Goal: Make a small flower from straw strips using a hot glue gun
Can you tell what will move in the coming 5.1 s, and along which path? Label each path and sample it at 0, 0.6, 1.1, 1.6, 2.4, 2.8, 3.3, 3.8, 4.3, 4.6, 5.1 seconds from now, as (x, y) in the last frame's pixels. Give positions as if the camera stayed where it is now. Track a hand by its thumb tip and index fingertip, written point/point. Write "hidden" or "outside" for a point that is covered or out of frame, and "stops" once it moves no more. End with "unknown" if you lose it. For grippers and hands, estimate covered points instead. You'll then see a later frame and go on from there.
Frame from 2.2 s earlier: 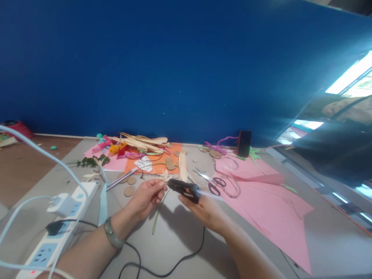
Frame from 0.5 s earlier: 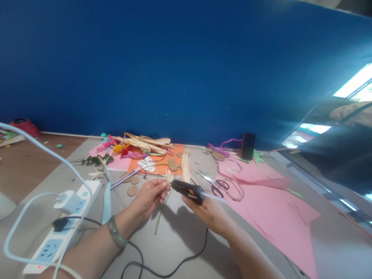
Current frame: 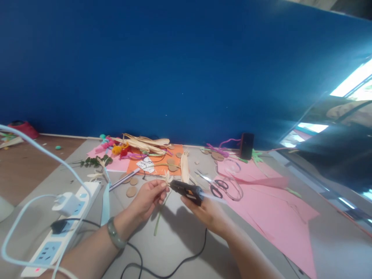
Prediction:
black hot glue gun: (187, 191) (186, 193) (187, 190) (187, 192) (188, 191) (187, 191) (187, 191) (186, 197) (182, 201) (184, 199) (194, 210)
small straw flower: (167, 179) (168, 179) (167, 178) (167, 178) (167, 179) (167, 178) (166, 178) (163, 174) (165, 176) (168, 179) (177, 187)
left hand: (168, 183)/(166, 188) (167, 183)/(166, 188) (168, 183)/(166, 189) (168, 183)/(167, 189) (167, 183)/(166, 188) (168, 183)/(167, 189) (167, 183)/(165, 186) (163, 179)/(161, 182) (166, 182)/(163, 184) (169, 186)/(165, 188) (176, 194)/(172, 198)
right hand: (184, 196)/(181, 193) (183, 197)/(180, 192) (184, 195)/(182, 193) (184, 196)/(179, 190) (185, 195)/(183, 193) (185, 195)/(183, 194) (185, 195)/(183, 194) (195, 206)/(192, 200) (198, 211)/(190, 203) (190, 205)/(188, 198) (182, 193)/(179, 195)

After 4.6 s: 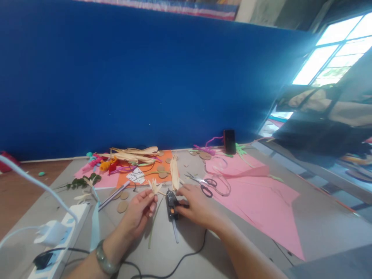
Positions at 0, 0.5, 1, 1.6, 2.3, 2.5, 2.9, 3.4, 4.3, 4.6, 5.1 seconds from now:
black hot glue gun: (172, 205) (181, 216) stops
small straw flower: (155, 188) (163, 194) (164, 195) (164, 196) (164, 195) (164, 195) (164, 194) (164, 194) stops
left hand: (155, 194)/(153, 197) (163, 201)/(160, 205) (161, 201)/(157, 203) (163, 202)/(160, 203) stops
right hand: (179, 209)/(177, 202) (167, 199)/(166, 201) (170, 197)/(174, 203) (169, 198)/(170, 203) (168, 197)/(170, 203) (169, 196)/(170, 203) (169, 196)/(170, 203) (167, 198)/(169, 202) (163, 204)/(168, 202) stops

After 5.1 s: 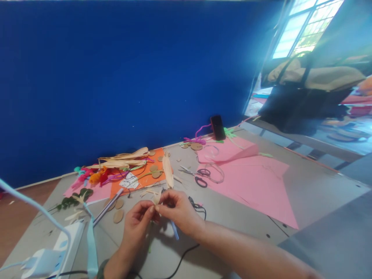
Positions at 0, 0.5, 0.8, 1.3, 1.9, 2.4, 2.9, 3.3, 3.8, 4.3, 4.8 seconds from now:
left hand: (154, 207)/(153, 208) (151, 206)/(152, 208) (151, 207)/(153, 209) (151, 209)/(153, 213) (151, 209)/(153, 214) (152, 210)/(153, 215) (152, 210)/(152, 216) (153, 212)/(153, 218) (153, 212)/(152, 218) (151, 208)/(150, 214) (152, 209)/(149, 215)
right hand: (154, 207)/(159, 205) (157, 205)/(158, 207) (158, 208)/(158, 209) (157, 211)/(161, 211) (157, 211)/(159, 213) (157, 212)/(158, 212) (157, 213)/(158, 211) (158, 213)/(159, 212) (157, 213)/(159, 212) (161, 210)/(158, 210) (161, 204)/(164, 213)

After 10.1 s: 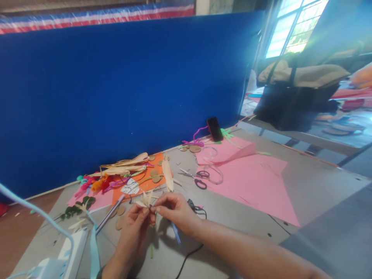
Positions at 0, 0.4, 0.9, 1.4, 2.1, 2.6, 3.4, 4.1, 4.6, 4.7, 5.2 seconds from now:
small straw flower: (146, 201) (149, 202) (148, 204) (149, 208) (129, 193) (125, 190) (125, 191) (124, 190) (128, 189) (128, 190) (132, 192)
short straw strip: hidden hidden hidden hidden (148, 199) (148, 199) (143, 201) (144, 191) (144, 195) stops
left hand: (148, 208)/(148, 209) (151, 208)/(150, 210) (152, 210)/(151, 213) (154, 213)/(152, 216) (132, 201)/(131, 202) (126, 196)/(125, 199) (130, 195)/(130, 198) (130, 195)/(130, 197) (133, 195)/(132, 199) (134, 195)/(132, 199) (137, 197)/(136, 200)
right hand: (154, 207)/(155, 208) (151, 216)/(154, 215) (153, 212)/(155, 215) (152, 213)/(154, 215) (166, 188)/(164, 185) (151, 201)/(150, 200) (146, 200)/(147, 197) (146, 187)/(147, 192) (149, 194)/(148, 197) stops

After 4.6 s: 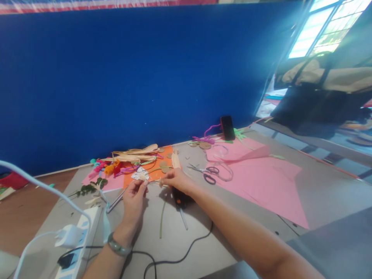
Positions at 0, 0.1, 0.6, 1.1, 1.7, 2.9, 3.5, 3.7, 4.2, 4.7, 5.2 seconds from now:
small straw flower: (142, 175) (142, 176) (145, 178) (146, 178) (153, 183) (152, 183) (158, 186) stops
left hand: (147, 181)/(145, 184) (148, 181)/(146, 185) (150, 183)/(149, 186) (151, 183)/(150, 186) (156, 188)/(157, 190) (156, 189)/(155, 192) (158, 193)/(158, 193) (158, 194)/(158, 193) (157, 192)/(156, 192) (156, 194)/(157, 193) (156, 192)/(154, 190)
right hand: (160, 182)/(159, 185) (160, 183)/(160, 185) (161, 183)/(160, 185) (160, 183)/(161, 186) (161, 178)/(163, 179) (164, 184)/(163, 183) (168, 188)/(162, 191) (167, 189)/(162, 191) (161, 186)/(161, 186) (161, 185)/(164, 190) (161, 187)/(161, 192)

